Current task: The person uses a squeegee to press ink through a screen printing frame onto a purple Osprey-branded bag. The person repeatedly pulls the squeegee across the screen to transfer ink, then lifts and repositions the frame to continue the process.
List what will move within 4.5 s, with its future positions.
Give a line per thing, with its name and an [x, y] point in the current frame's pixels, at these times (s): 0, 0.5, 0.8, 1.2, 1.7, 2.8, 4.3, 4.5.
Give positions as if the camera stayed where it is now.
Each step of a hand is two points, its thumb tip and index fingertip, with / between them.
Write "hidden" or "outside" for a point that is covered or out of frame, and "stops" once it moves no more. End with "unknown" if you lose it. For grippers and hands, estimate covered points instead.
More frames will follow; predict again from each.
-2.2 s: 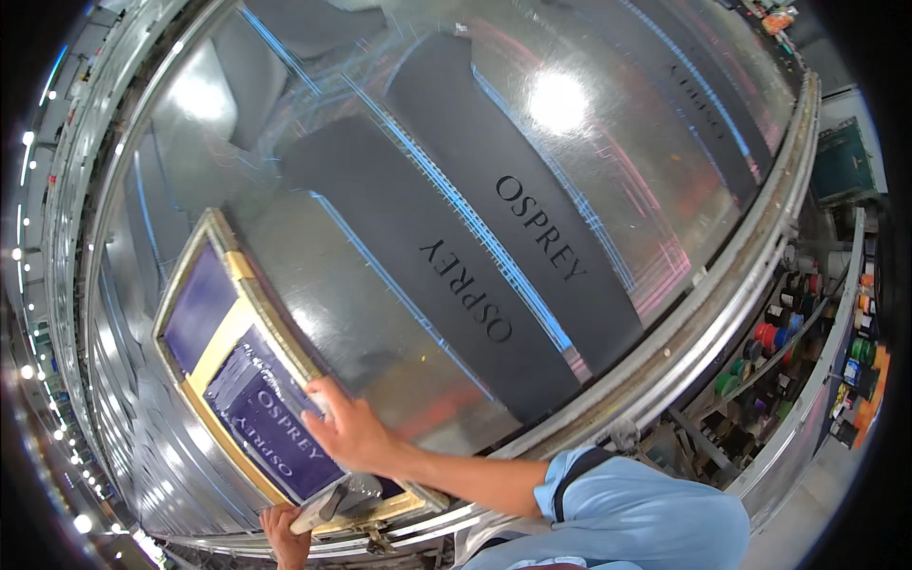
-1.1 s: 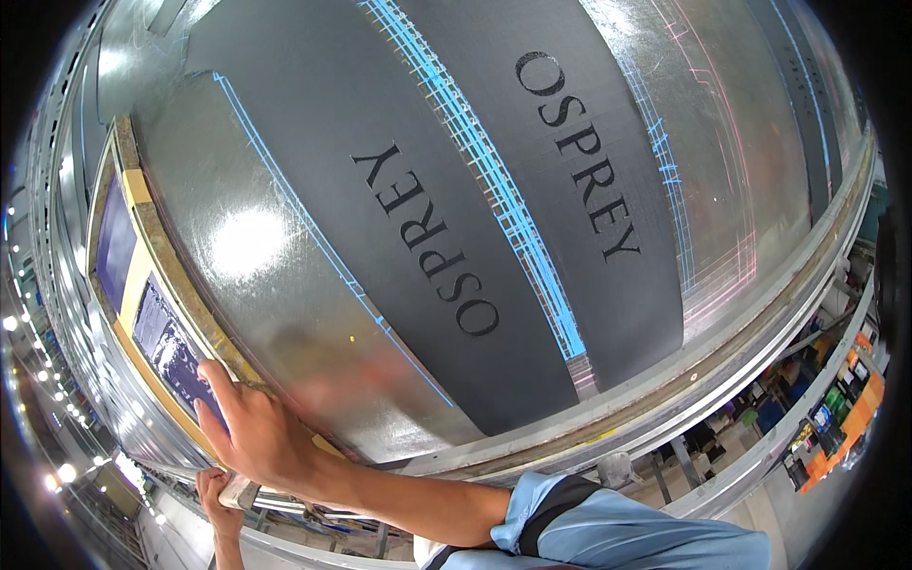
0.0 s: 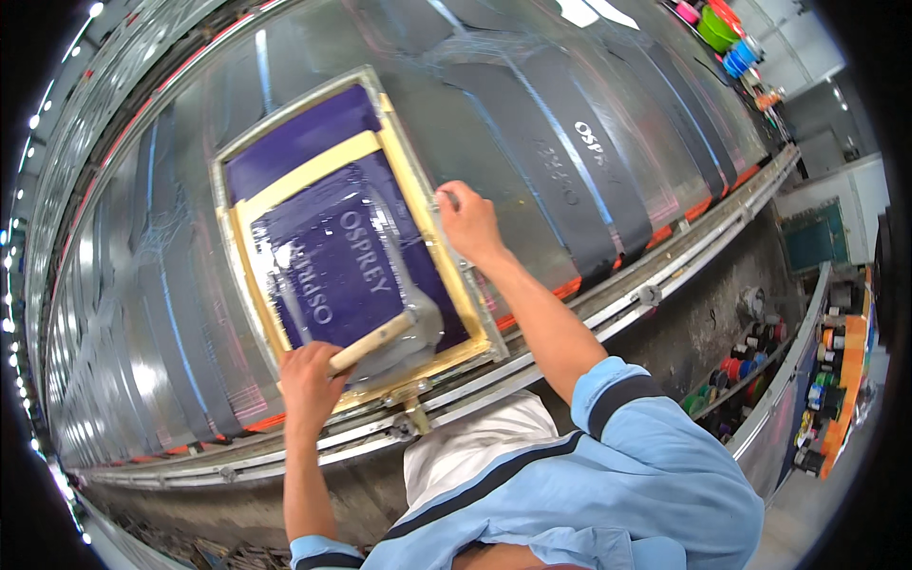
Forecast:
purple screen printing frame: [335, 242] [341, 246] [341, 246] [341, 246] [341, 246] [341, 246] [209, 325] [201, 327]
wooden-handled squeegee: [365, 346] [311, 193] [322, 196] [380, 332] [316, 171] [320, 181] [225, 393] [225, 416]
left hand: [354, 366]/[343, 353] [295, 218]/[280, 209] [305, 222]/[292, 214] [359, 351]/[346, 342] [302, 199]/[293, 183] [304, 209]/[290, 197] [217, 408]/[209, 398] [214, 422]/[207, 416]
right hand: [441, 196]/[443, 194] [335, 195]/[338, 168] [354, 201]/[355, 184] [417, 330]/[410, 313] [344, 180]/[354, 160] [349, 185]/[350, 164] [252, 281]/[263, 277] [236, 289]/[248, 286]

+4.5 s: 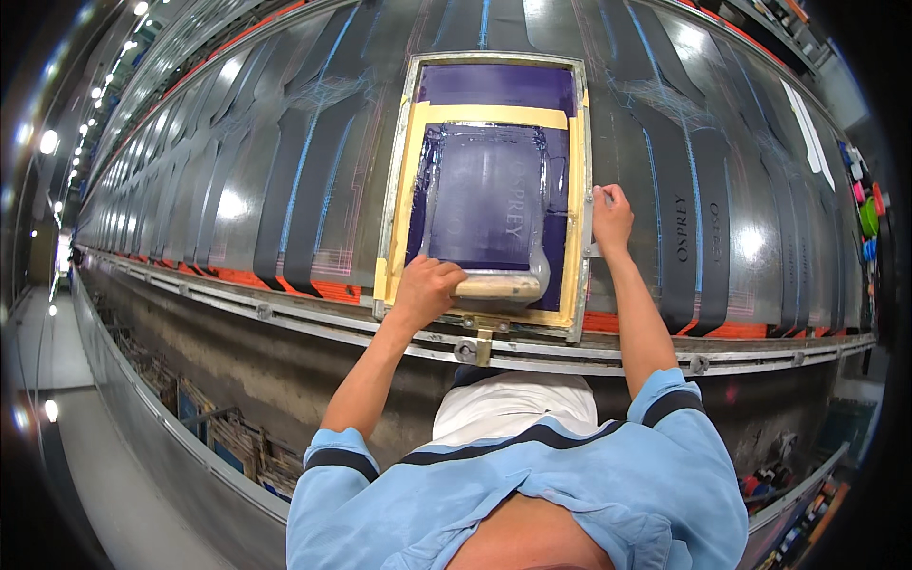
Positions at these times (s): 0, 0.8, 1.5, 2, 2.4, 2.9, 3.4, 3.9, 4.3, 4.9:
wooden-handled squeegee: [490, 288] [500, 147] [499, 200] [503, 146] [494, 272] [504, 129] [489, 284] [501, 153] [499, 151] [498, 198]
left hand: [458, 287]/[460, 276] [479, 156]/[473, 145] [469, 208]/[464, 198] [479, 159]/[475, 144] [455, 275]/[461, 263] [482, 141]/[473, 129] [456, 290]/[463, 273] [473, 164]/[467, 151] [473, 159]/[473, 146] [469, 206]/[463, 197]
right hand: [597, 185]/[600, 191] [530, 160]/[532, 145] [531, 217]/[530, 200] [529, 160]/[530, 146] [529, 288]/[525, 263] [526, 145]/[531, 133] [524, 298]/[514, 274] [530, 167]/[529, 153] [526, 162]/[525, 147] [530, 211]/[528, 196]

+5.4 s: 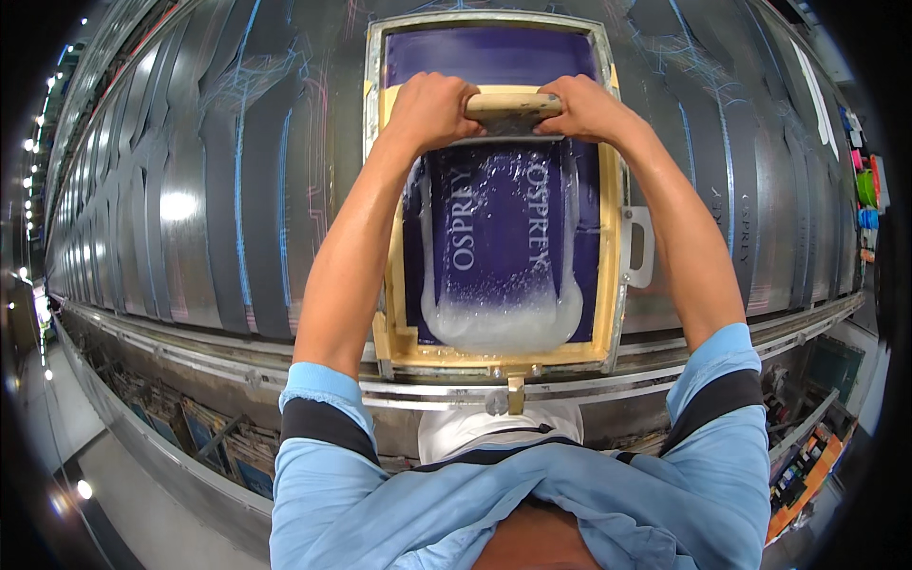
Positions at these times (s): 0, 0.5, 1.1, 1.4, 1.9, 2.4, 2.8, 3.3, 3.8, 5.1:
purple screen printing frame: [497, 190] [497, 190] [492, 172] [492, 175] [498, 184] [485, 182] [488, 177] [487, 193] [491, 193] [496, 192]
wooden-handled squeegee: [509, 108] [520, 311] [510, 332] [507, 178] [508, 328] [505, 305] [509, 321] [557, 299] [417, 259] [507, 120]
left hand: [479, 132]/[467, 112] [477, 315]/[484, 303] [458, 338]/[478, 326] [472, 190]/[469, 175] [462, 327]/[474, 317] [476, 319]/[471, 308] [469, 302]/[496, 297] [559, 268]/[571, 281] [425, 304]/[403, 302] [476, 135]/[470, 117]
right hand: [541, 129]/[538, 106] [550, 319]/[554, 275] [635, 183]/[635, 188] [635, 187]/[635, 192] [642, 179]/[645, 186] [626, 181]/[627, 182] [626, 182]/[627, 183] [622, 184]/[624, 183] [622, 179]/[625, 178] [545, 138]/[550, 119]

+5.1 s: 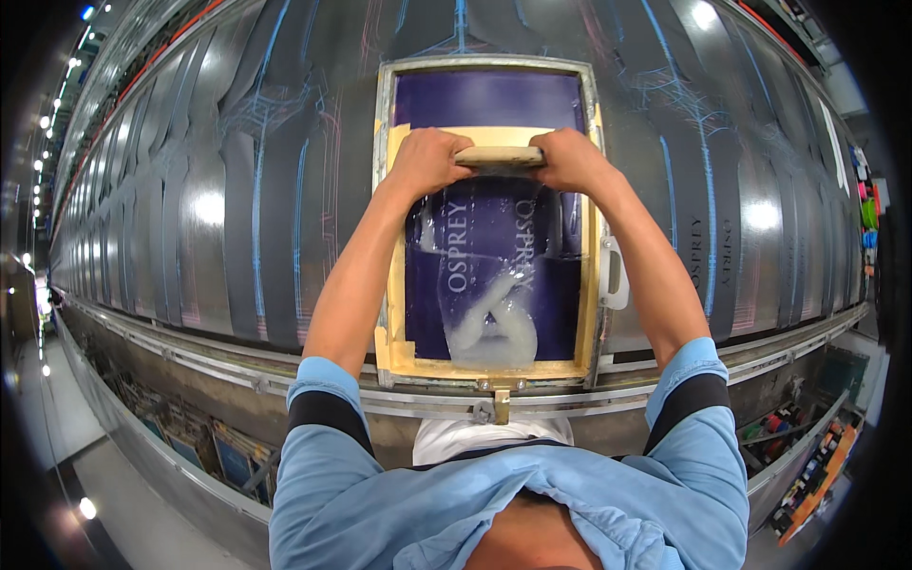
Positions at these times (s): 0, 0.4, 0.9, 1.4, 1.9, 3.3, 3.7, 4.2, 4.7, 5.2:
wooden-handled squeegee: [499, 158] [497, 321] [503, 208] [501, 198] [498, 337] [504, 321] [496, 362] [504, 191] [505, 349] [499, 329]
left hand: [471, 172]/[466, 156] [465, 323]/[472, 310] [471, 223]/[469, 208] [477, 215]/[471, 202] [463, 345]/[466, 331] [471, 334]/[470, 321] [463, 369]/[472, 354] [471, 205]/[471, 188] [464, 348]/[479, 337] [474, 341]/[473, 328]
right hand: [534, 174]/[539, 157] [543, 325]/[536, 307] [538, 220]/[543, 207] [538, 210]/[539, 194] [535, 342]/[533, 327] [614, 208]/[626, 203] [617, 214]/[620, 217] [618, 223]/[622, 229] [625, 216]/[631, 219] [607, 219]/[606, 219]

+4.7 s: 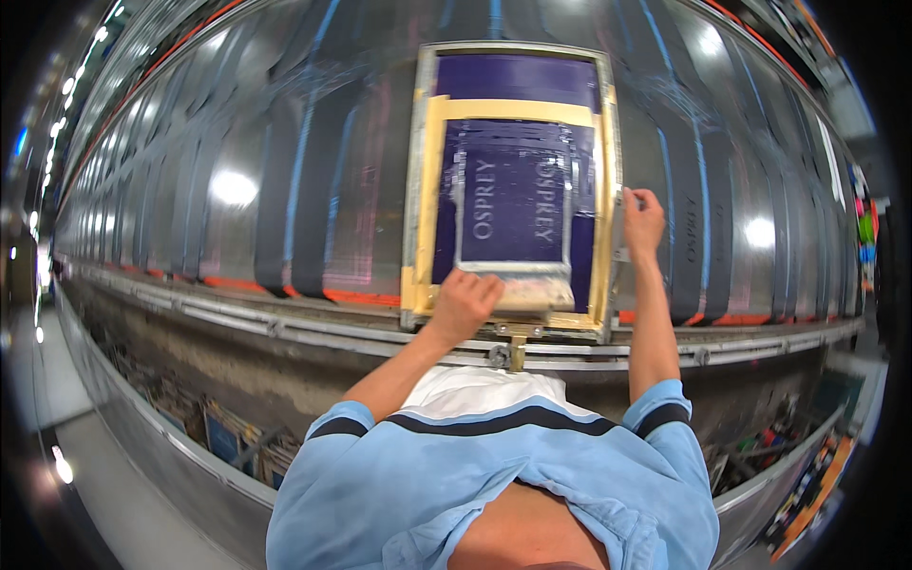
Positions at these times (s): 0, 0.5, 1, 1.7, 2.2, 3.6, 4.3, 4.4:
wooden-handled squeegee: [522, 294] [515, 277] [516, 272] [518, 155] [517, 199] [518, 140] [512, 264] [514, 272]
left hand: [483, 292]/[498, 280] [492, 287]/[493, 273] [487, 275]/[488, 262] [498, 173]/[496, 158] [494, 211]/[492, 198] [499, 152]/[496, 135] [489, 263]/[491, 250] [490, 277]/[492, 264]
right hand: [627, 188]/[632, 194] [612, 192]/[611, 194] [610, 193]/[614, 195] [545, 176]/[547, 162] [547, 212]/[552, 203] [549, 156]/[553, 146] [542, 268]/[545, 252] [542, 277]/[546, 257]

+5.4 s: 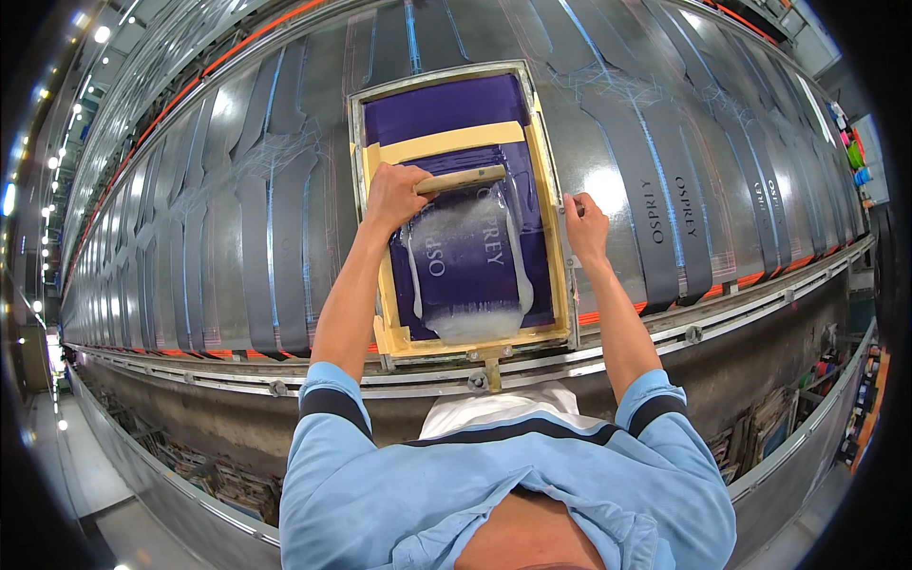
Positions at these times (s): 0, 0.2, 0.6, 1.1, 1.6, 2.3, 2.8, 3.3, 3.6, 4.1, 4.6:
wooden-handled squeegee: [456, 181] [470, 233] [486, 314] [482, 300] [459, 179] [476, 307] [455, 156] [475, 304] [469, 265] [451, 156] [472, 292]
left hand: [434, 197]/[433, 186] [437, 249]/[447, 235] [454, 327]/[462, 308] [455, 310]/[454, 297] [438, 196]/[431, 185] [452, 316]/[452, 303] [439, 172]/[427, 159] [450, 308]/[450, 294] [447, 275]/[442, 263] [437, 172]/[424, 158] [452, 293]/[449, 282]
right hand: [566, 197]/[571, 203] [568, 194]/[574, 201] [561, 194]/[566, 202] [561, 194]/[565, 202] [487, 181]/[493, 166] [507, 307]/[503, 292] [482, 168]/[486, 152] [508, 302]/[501, 286] [499, 271]/[502, 254] [479, 170]/[487, 156] [500, 297]/[503, 275]

